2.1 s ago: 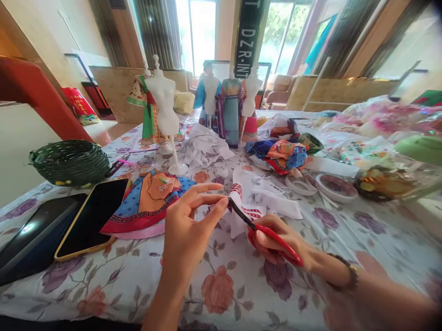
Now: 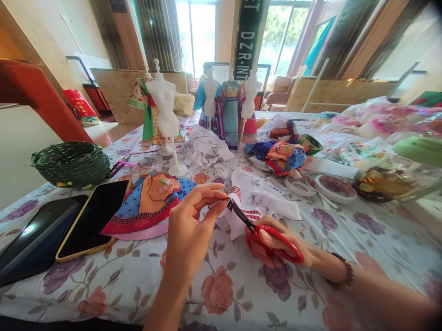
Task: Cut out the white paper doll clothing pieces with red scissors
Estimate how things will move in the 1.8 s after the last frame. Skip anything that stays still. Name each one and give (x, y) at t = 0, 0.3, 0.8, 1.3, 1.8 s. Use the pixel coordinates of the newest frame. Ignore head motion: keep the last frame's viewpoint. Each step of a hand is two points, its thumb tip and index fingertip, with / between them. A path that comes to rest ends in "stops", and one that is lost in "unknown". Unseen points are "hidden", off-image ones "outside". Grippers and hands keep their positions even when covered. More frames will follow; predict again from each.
white doll clothing sheet with patterned strip: (233, 207) (233, 207) (227, 205) (224, 206) (222, 207)
left hand: (227, 200)/(224, 189) (224, 194)/(221, 186) (218, 189)/(220, 189) (211, 191)/(207, 190) (222, 190)/(215, 183)
right hand: (253, 236)/(274, 263) (254, 236)/(273, 263) (253, 221)/(262, 250) (257, 218)/(261, 246) (257, 221)/(261, 253)

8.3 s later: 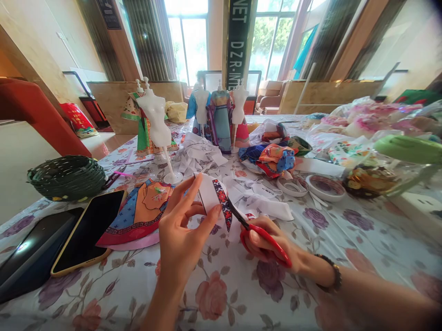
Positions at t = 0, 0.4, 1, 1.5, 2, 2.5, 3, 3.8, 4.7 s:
white doll clothing sheet with patterned strip: (218, 200) (218, 200) (218, 201) (219, 203) (219, 202) (220, 202) (221, 203) (220, 203) (222, 208)
left hand: (221, 205)/(201, 175) (221, 204)/(201, 175) (221, 205)/(201, 174) (224, 208)/(205, 175) (223, 209)/(203, 175) (224, 209)/(206, 177) (224, 209)/(207, 177) (223, 208)/(205, 175) (216, 199)/(207, 182)
right hand: (245, 235)/(264, 249) (245, 236)/(262, 253) (246, 235)/(262, 252) (250, 236)/(267, 265) (254, 232)/(256, 260) (251, 231)/(255, 262) (255, 231)/(258, 257) (247, 237)/(267, 257) (251, 234)/(264, 254)

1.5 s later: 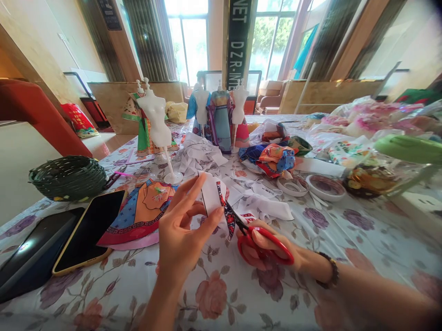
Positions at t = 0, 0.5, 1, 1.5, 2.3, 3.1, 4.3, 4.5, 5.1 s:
white doll clothing sheet with patterned strip: (219, 202) (219, 202) (220, 202) (221, 203) (220, 203) (222, 208) (224, 218) stops
left hand: (224, 207)/(204, 175) (223, 208)/(203, 174) (223, 209)/(205, 176) (224, 208)/(206, 177) (222, 207)/(205, 175) (216, 198)/(207, 181) (219, 216)/(229, 197) (220, 218)/(224, 207) (217, 206)/(214, 196)
right hand: (250, 235)/(267, 264) (254, 231)/(255, 260) (251, 231)/(255, 262) (255, 231)/(257, 257) (247, 237)/(267, 257) (251, 233)/(264, 254) (258, 234)/(269, 250) stops

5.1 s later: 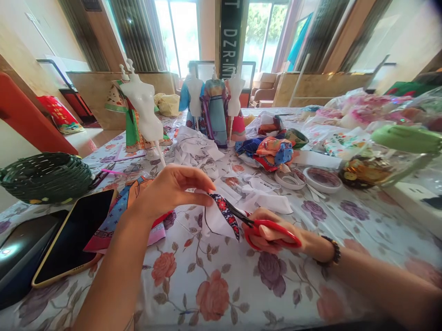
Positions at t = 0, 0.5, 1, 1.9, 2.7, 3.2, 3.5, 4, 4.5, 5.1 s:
red-handled scissors: (256, 226) (255, 228) (254, 231) (259, 232) (264, 227) (263, 226) (262, 226) (261, 225) (265, 227) (266, 224)
white doll clothing sheet with patterned strip: (222, 216) (222, 219) (221, 224) (224, 230) (233, 229) (228, 215) (228, 216) (234, 217) (235, 222) (228, 214)
left hand: (215, 204)/(212, 193) (222, 210)/(224, 198) (227, 215)/(223, 213) (234, 226)/(232, 222) (248, 224)/(251, 220) (223, 191)/(217, 202) (221, 205)/(215, 206) (220, 187)/(229, 198) (227, 208)/(221, 208) (228, 201)/(219, 197)

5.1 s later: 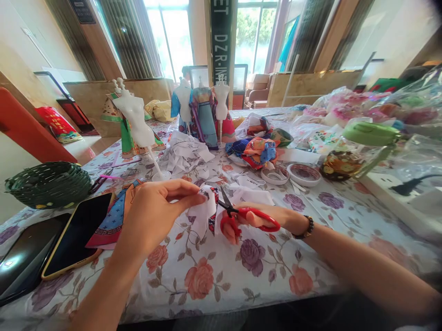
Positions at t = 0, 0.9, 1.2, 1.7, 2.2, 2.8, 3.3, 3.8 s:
white doll clothing sheet with patterned strip: (209, 208) (215, 205) (216, 204) (214, 203) (216, 208) (215, 213) stops
left hand: (207, 196)/(202, 194) (212, 171)/(221, 183) (199, 172)/(212, 183) (192, 174)/(208, 182) (225, 201)/(218, 190) (218, 204)/(217, 200) (212, 198)/(213, 192) (216, 202)/(215, 193)
right hand: (250, 219)/(239, 241) (248, 209)/(243, 237) (254, 205)/(245, 232) (241, 205)/(243, 231) (240, 210)/(242, 233) (242, 211)/(250, 236) (236, 213)/(247, 240) (236, 211)/(247, 236)

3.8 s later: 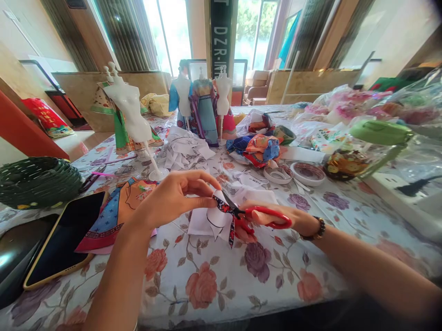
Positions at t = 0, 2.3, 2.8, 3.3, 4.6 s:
red-handled scissors: (244, 215) hidden hidden (243, 221) (239, 224)
white doll clothing sheet with patterned strip: (220, 216) (217, 217) (218, 220) (218, 222) (217, 226)
left hand: (221, 203)/(219, 193) (213, 203)/(209, 193) (222, 220)/(223, 205) (221, 218)/(224, 213) (223, 219)/(219, 216)

